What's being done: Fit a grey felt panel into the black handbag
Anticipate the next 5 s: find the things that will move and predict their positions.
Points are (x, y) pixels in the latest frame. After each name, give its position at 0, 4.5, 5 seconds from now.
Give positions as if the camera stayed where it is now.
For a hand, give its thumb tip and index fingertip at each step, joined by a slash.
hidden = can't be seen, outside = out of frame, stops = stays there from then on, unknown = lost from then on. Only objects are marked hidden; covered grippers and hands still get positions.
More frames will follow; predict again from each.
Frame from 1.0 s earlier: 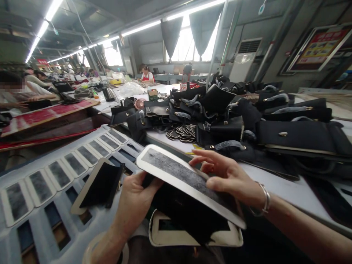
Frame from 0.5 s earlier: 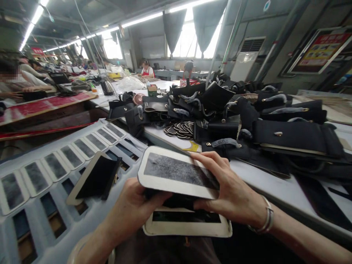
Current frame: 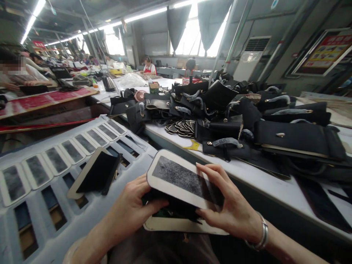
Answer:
grey felt panel with cream border: (186, 181) (169, 216) (174, 213)
black handbag: (184, 223) (162, 199) (167, 197)
right hand: (203, 206)/(197, 166) (173, 215)/(157, 207) (168, 216)/(152, 215)

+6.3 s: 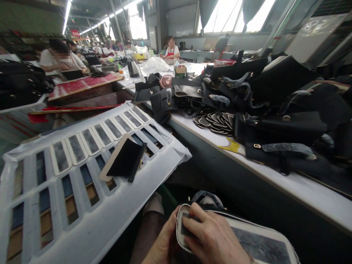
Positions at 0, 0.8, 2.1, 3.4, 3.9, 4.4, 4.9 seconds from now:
grey felt panel with cream border: (235, 240) (234, 236) (238, 239) (245, 234) (244, 237) (243, 240) (252, 244)
black handbag: (223, 215) (224, 212) (218, 207) (233, 213) (229, 212) (225, 211) (232, 232)
left hand: (175, 213)/(188, 208) (180, 216)/(185, 208) (186, 212)/(184, 192) outside/(286, 253) unknown
right hand: (192, 235)/(185, 233) (194, 235)/(183, 225) (230, 216)/(222, 211) unknown

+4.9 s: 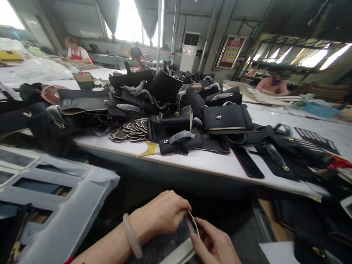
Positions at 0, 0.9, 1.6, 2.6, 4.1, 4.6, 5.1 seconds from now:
grey felt panel with cream border: (164, 247) (161, 251) (159, 249) (161, 244) (172, 236) (175, 235) (170, 242)
black handbag: (146, 253) (140, 254) hidden hidden (191, 229) (193, 229) (193, 231)
left hand: (184, 212)/(192, 219) (184, 220)/(193, 224) (183, 217)/(193, 222) (175, 214)/(189, 218) (171, 212)/(155, 231) (172, 218)/(161, 234) (172, 221)/(169, 236)
right hand: (190, 233)/(187, 224) (190, 235)/(185, 231) (190, 219)/(182, 223) (175, 223)/(188, 237) unknown

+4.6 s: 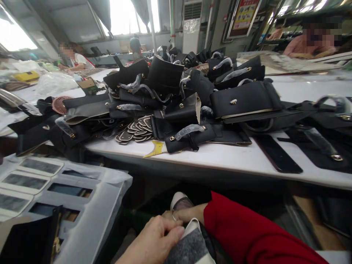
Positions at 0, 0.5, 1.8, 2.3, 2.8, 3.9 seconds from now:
grey felt panel with cream border: (188, 249) (183, 255) outside outside outside outside
black handbag: (209, 243) (209, 243) (144, 245) (153, 239) (141, 257) outside
left hand: (183, 229)/(171, 247) (184, 231)/(182, 247) unknown

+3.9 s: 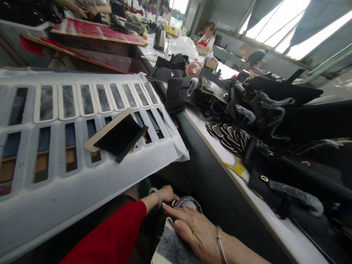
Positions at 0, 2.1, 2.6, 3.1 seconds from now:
grey felt panel with cream border: (175, 251) outside (213, 262) outside
black handbag: (162, 226) (208, 243) (203, 237) (207, 240)
left hand: (181, 198)/(176, 199) outside outside outside

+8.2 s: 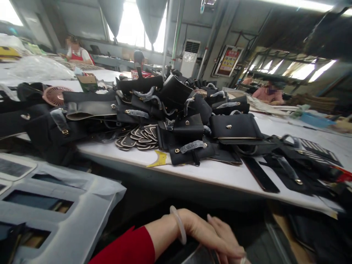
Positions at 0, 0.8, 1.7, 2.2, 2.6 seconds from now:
grey felt panel with cream border: (195, 257) outside outside stops
black handbag: (179, 254) (172, 259) (178, 254) stops
yellow curved plastic tool: (160, 158) (160, 162) outside outside outside
left hand: (237, 259)/outside outside outside outside/(229, 260) outside/(231, 258)

